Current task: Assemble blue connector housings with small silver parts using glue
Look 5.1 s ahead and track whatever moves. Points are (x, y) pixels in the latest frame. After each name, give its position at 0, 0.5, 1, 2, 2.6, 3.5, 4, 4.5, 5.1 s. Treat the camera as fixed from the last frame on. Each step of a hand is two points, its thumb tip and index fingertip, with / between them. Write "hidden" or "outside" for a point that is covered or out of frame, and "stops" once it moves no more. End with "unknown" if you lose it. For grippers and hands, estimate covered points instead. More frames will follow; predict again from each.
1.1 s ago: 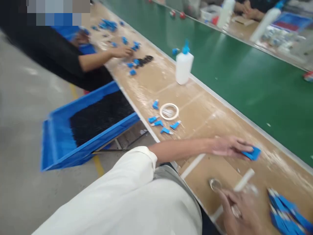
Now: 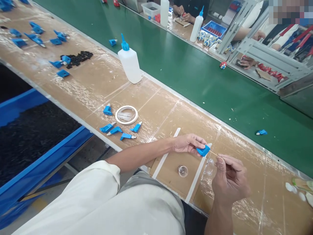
blue connector housing: (203, 150) (203, 150) (201, 147) (197, 126) (192, 122) (188, 120) (188, 122) (201, 134) (208, 137)
blue connector housing: (262, 133) (262, 133) (262, 133) hidden (232, 157) stops
thin glue applicator stick: (214, 153) (212, 153) (215, 157) (184, 171) stops
left hand: (208, 149)/(206, 149) (207, 149)/(206, 149) (205, 144)/(205, 144) (200, 128)/(198, 129) (193, 120)/(196, 120) (193, 119)/(194, 119) (196, 123)/(198, 122) (201, 134)/(201, 135) (206, 140)/(205, 142)

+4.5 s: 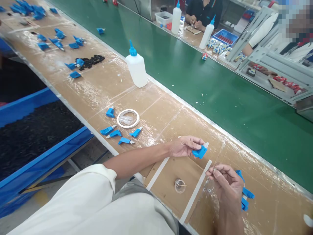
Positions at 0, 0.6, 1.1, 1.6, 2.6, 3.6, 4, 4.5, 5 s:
blue connector housing: (200, 152) (198, 162) (199, 165) (199, 166) (201, 172) (202, 111) (197, 99) (191, 90) (191, 90)
blue connector housing: hidden hidden hidden hidden hidden outside outside (312, 181) (300, 167)
small silver part: (214, 170) (212, 169) (211, 167) (209, 165) hidden hidden hidden hidden hidden
left hand: (202, 148)/(203, 148) (206, 156)/(205, 157) (209, 160)/(208, 162) (211, 161)/(207, 162) (212, 166)/(206, 165) (210, 116)/(208, 117) (207, 102)/(205, 107) (237, 169)/(229, 165) (232, 166)/(220, 162)
right hand: (215, 170)/(214, 169) (213, 169)/(211, 168) (213, 167)/(212, 167) (209, 167)/(209, 166) (210, 168)/(210, 167) (236, 182)/(228, 178) (249, 202)/(234, 197) (296, 174)/(308, 177) (294, 154)/(289, 159)

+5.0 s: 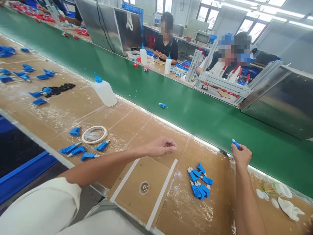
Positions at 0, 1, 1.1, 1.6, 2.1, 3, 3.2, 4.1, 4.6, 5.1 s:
blue connector housing: (236, 144) (159, 142) (158, 142) (157, 143) (158, 147) (158, 158) (158, 158) (158, 158) (159, 157) (147, 132)
thin glue applicator stick: (145, 187) (145, 187) (145, 187) (145, 179) (143, 184) (172, 162) (171, 162) (170, 163) (175, 168) (145, 182)
left hand: (179, 150)/(175, 152) (165, 140)/(165, 145) (165, 140)/(164, 144) (162, 142)/(162, 143) (163, 146)/(162, 146) (164, 158)/(161, 160) (165, 158)/(161, 161) (164, 158)/(161, 160) (163, 158)/(161, 159) (153, 131)/(152, 131)
right hand: (231, 136)/(232, 142) (157, 169)/(166, 157) (152, 177)/(158, 171) (147, 177)/(146, 180) (144, 185)/(142, 188) (174, 163)/(177, 165) (172, 163)/(175, 165) (170, 166)/(168, 166) (179, 168)/(184, 173) (148, 183)/(145, 180)

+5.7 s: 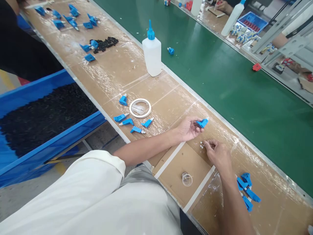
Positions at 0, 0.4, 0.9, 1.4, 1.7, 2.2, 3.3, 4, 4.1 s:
blue connector housing: (202, 123) (206, 126) (205, 125) (213, 144) (217, 145) (216, 142) (210, 137) (217, 146) (220, 149)
small silver part: hidden hidden hidden (215, 161) (215, 164) hidden hidden (221, 162) (222, 162)
left hand: (201, 120)/(202, 120) (206, 124)/(202, 124) (205, 122)/(203, 122) (209, 138)/(207, 139) (209, 141)/(207, 141) (207, 137)/(207, 137) (207, 133)/(204, 133) (214, 141)/(209, 143) (217, 144)/(211, 146)
right hand: (205, 141)/(204, 146) (207, 141)/(205, 144) (215, 142)/(214, 144) (217, 161)/(213, 159) (219, 163)/(214, 161) (220, 163)/(217, 164) (214, 157)/(211, 159) (223, 163)/(220, 160) (225, 163)/(222, 161)

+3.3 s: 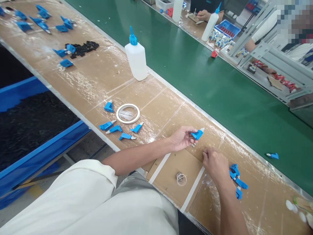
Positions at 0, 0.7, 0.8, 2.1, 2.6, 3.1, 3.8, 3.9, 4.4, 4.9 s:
blue connector housing: (198, 134) (210, 142) (214, 144) (229, 149) (229, 155) (226, 155) (289, 224) (238, 151) (241, 121) (241, 121)
blue connector housing: (273, 155) (273, 155) (273, 155) (273, 155) (273, 155) (273, 155) (273, 155) (273, 155) (273, 155) (265, 151)
left hand: (196, 131)/(193, 131) (202, 138)/(199, 140) (205, 140)/(201, 144) (215, 153)/(209, 157) (218, 161)/(209, 164) (215, 159)/(207, 161) (228, 160)/(217, 159) (219, 131)/(213, 134) (233, 123)/(234, 118) (230, 132)/(233, 126)
right hand: (205, 154)/(203, 156) (212, 157)/(210, 155) (214, 158)/(212, 156) (210, 157)/(211, 159) (214, 165)/(210, 158) (212, 162)/(207, 158) (226, 171)/(216, 155) (232, 171)/(221, 152) (230, 176)/(220, 167) (236, 171)/(229, 168)

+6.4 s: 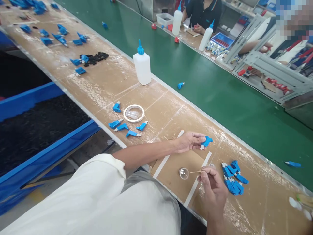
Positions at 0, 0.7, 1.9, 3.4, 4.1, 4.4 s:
blue connector housing: (206, 142) (210, 152) (203, 130) (200, 125) (208, 141) (207, 140)
thin glue applicator stick: (195, 172) (217, 159) (188, 171) (186, 172) stops
left hand: (208, 138)/(209, 141) (211, 150)/(214, 154) (202, 128)/(205, 130) (201, 123)/(201, 127) (210, 141)/(209, 141) (210, 140)/(209, 139)
right hand: (203, 172)/(201, 173) (225, 163)/(226, 165) (194, 174)/(193, 174) (203, 141)/(201, 145) (208, 149)/(206, 151) (207, 149)/(206, 151)

